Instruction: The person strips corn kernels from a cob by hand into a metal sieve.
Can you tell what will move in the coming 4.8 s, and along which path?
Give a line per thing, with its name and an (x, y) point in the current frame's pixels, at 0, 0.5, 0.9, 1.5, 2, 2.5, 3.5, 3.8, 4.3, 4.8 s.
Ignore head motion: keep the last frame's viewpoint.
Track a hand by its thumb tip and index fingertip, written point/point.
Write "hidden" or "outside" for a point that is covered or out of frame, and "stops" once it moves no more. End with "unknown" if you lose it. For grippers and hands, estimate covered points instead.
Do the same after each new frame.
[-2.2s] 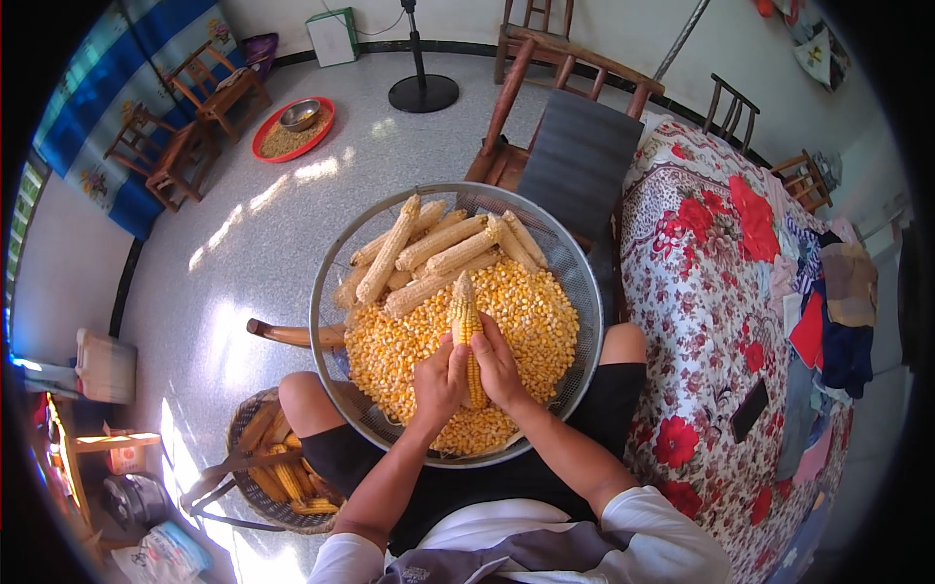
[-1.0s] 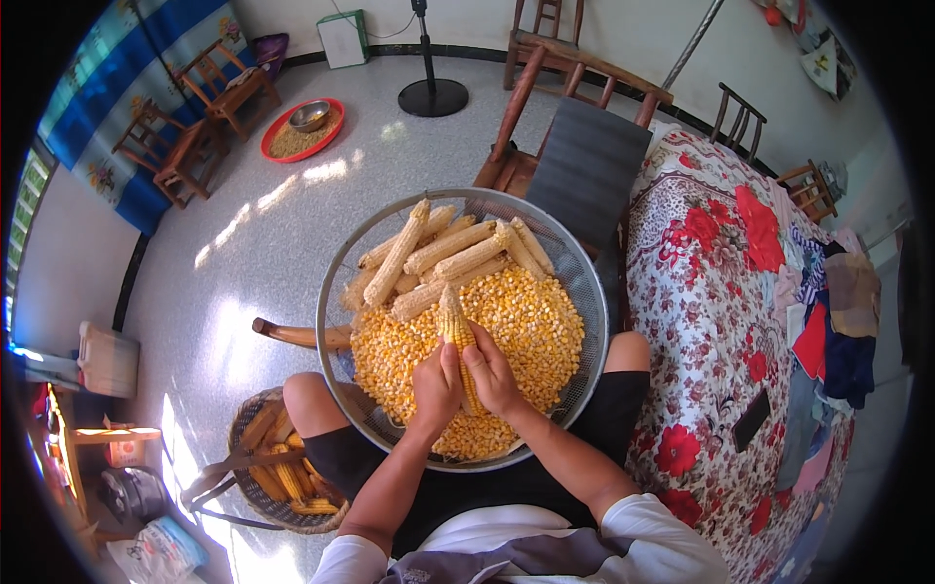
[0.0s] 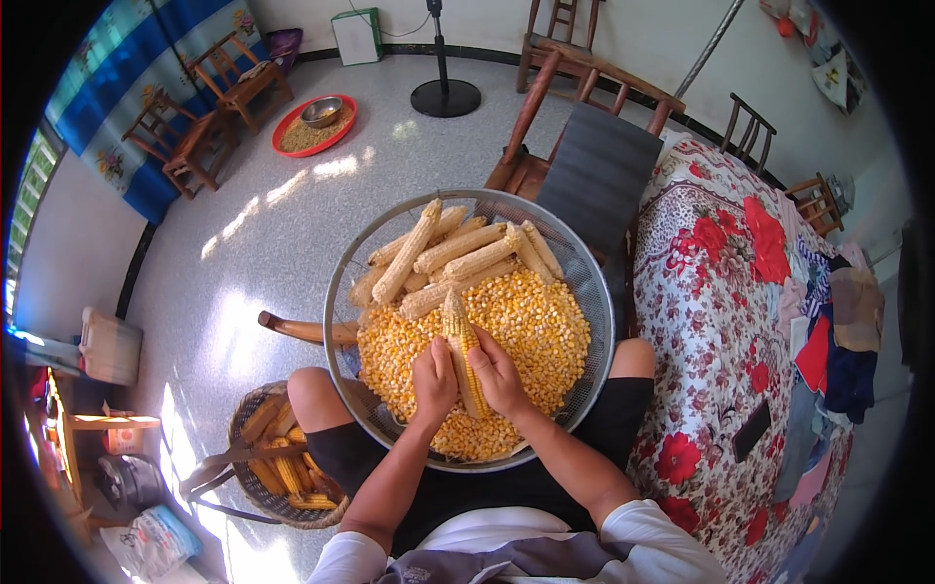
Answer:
partly shelled yellow corn cob: (463, 352) (463, 353) (460, 351) (466, 347) (468, 347) (473, 345) (488, 340) (490, 341) (502, 335) (501, 336)
left hand: (437, 339)/(452, 360) (443, 336)/(455, 355) (439, 336)/(451, 356) (456, 342)/(466, 342) (449, 343)/(459, 333) (463, 347)/(460, 326) (484, 354)/(479, 338) (478, 353)/(481, 344) (490, 359)/(485, 345) (485, 359)/(485, 344)
right hand: (471, 350)/(463, 324) (466, 355)/(460, 326) (456, 366)/(461, 324) (477, 352)/(472, 321) (478, 351)/(474, 321) unknown

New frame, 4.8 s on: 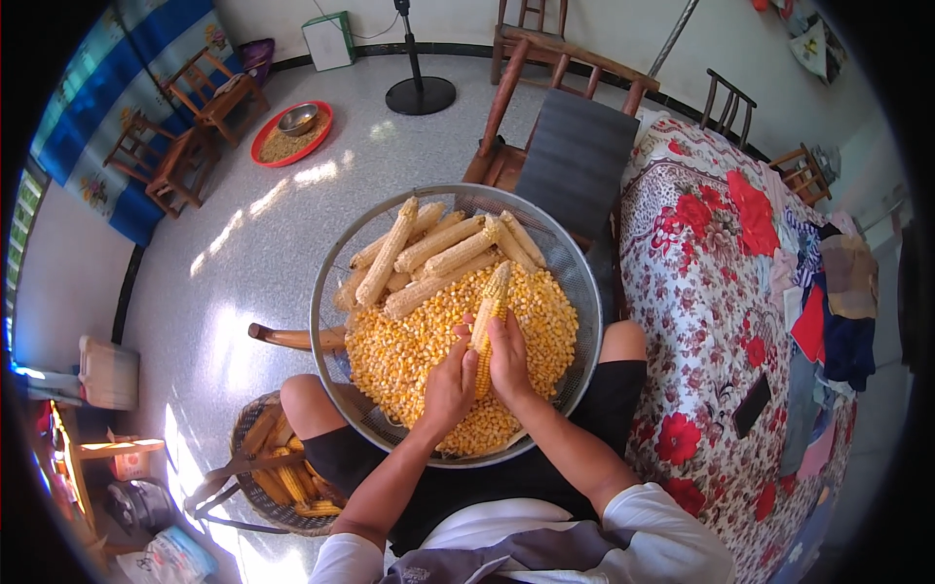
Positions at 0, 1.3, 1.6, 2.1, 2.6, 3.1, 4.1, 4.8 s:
left hand: (472, 353)/(471, 338) (477, 354)/(476, 341) (485, 359)/(480, 342) (489, 367)/(485, 339) (483, 370)/(487, 341) (475, 356)/(477, 343) (484, 367)/(485, 357) (485, 366)/(484, 359)
right hand: (499, 319)/(481, 311) (519, 310)/(495, 308) (521, 309)/(499, 305) (523, 308)/(502, 301) (522, 307)/(502, 300) (512, 313)/(491, 305) (510, 309)/(492, 289) (504, 316)/(496, 300)

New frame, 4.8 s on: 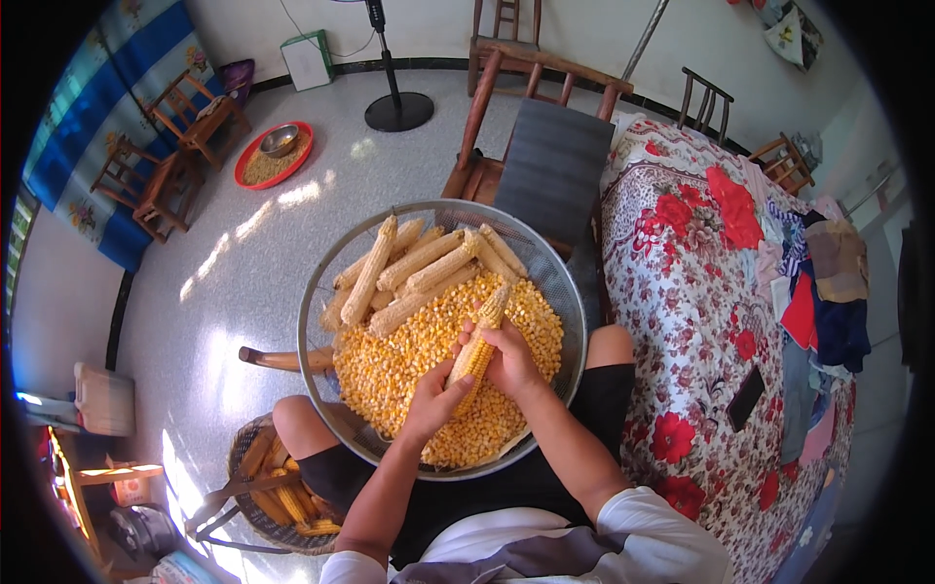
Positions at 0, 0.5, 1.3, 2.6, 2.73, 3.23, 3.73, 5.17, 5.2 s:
left hand: (473, 378)/(471, 371) (471, 376)/(469, 373) (473, 374)/(466, 356) (449, 359)/(458, 379) (447, 362)/(458, 375) (470, 371)/(467, 357) stops
right hand: (488, 328)/(480, 312) (478, 335)/(475, 306) (460, 350)/(470, 314) (468, 338)/(464, 307) (469, 337)/(463, 308) (486, 322)/(474, 315) (485, 324)/(482, 308) (505, 316)/(491, 310) (505, 315)/(492, 309)

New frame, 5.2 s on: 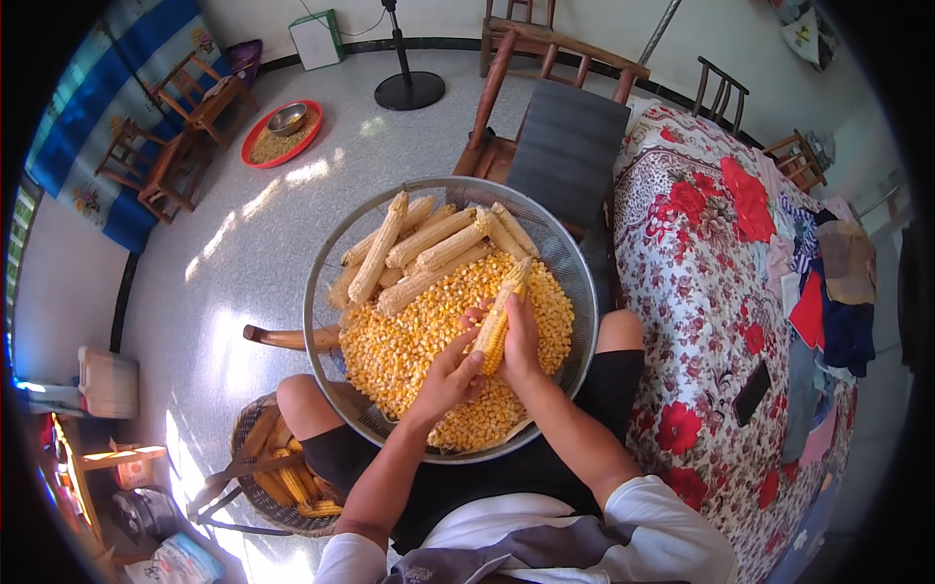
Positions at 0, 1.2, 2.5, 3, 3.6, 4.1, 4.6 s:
right hand: (515, 296)/(501, 289) (519, 290)/(507, 273) (504, 305)/(504, 276) (498, 309)/(503, 283) (486, 317)/(491, 287) (481, 320)/(489, 289) (468, 328)/(481, 298)

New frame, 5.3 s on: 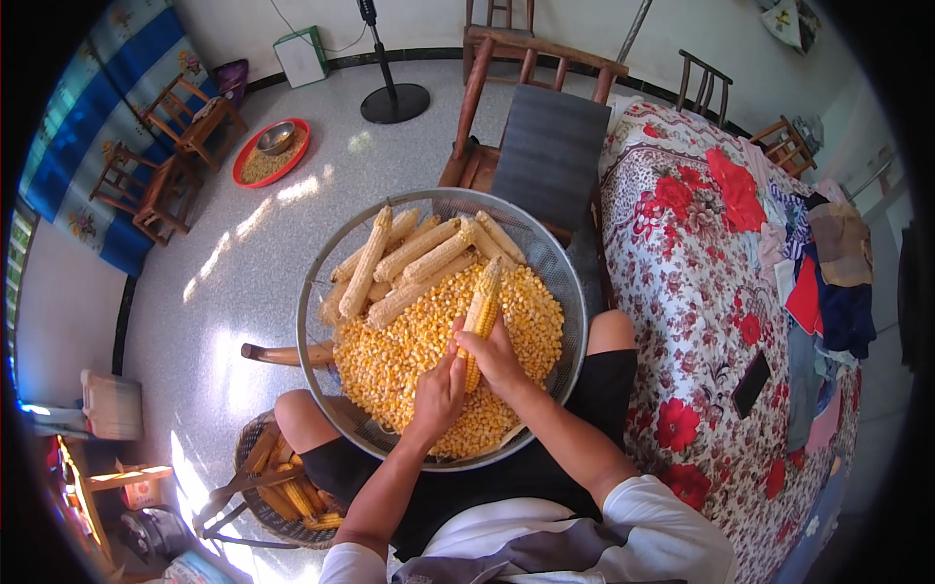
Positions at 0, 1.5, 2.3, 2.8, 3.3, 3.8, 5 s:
left hand: (460, 362)/(461, 353) (470, 362)/(477, 356) (470, 364)/(478, 356) (471, 363)/(476, 359) (469, 360)/(475, 348) (476, 374)/(478, 350) (466, 363)/(463, 351)
right hand: (461, 336)/(470, 308) (488, 309)/(486, 302) (489, 308)/(487, 303) (487, 310)/(487, 306) (488, 308)/(485, 307) (500, 304)/(487, 304) (493, 310)/(490, 287)

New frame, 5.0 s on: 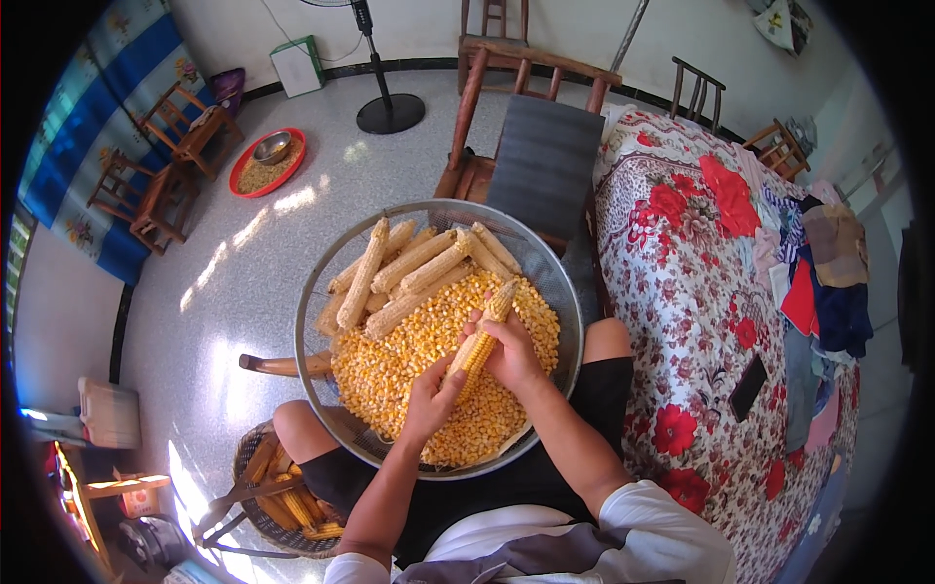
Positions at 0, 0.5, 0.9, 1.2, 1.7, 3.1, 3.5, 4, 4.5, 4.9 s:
left hand: (465, 373)/(461, 360) (464, 372)/(463, 363) (466, 371)/(464, 362) (469, 373)/(466, 361) (459, 366)/(459, 356) (451, 363)/(452, 378) (451, 363)/(461, 363) (447, 363)/(453, 356) (469, 373)/(470, 356) (459, 368)/(457, 355)
right hand: (491, 320)/(487, 297) (486, 326)/(485, 296) (483, 327)/(484, 302) (470, 335)/(479, 305) (467, 342)/(471, 307) (467, 336)/(470, 316) (477, 327)/(476, 314) (479, 326)/(479, 315) (488, 321)/(492, 309) (490, 321)/(493, 309)

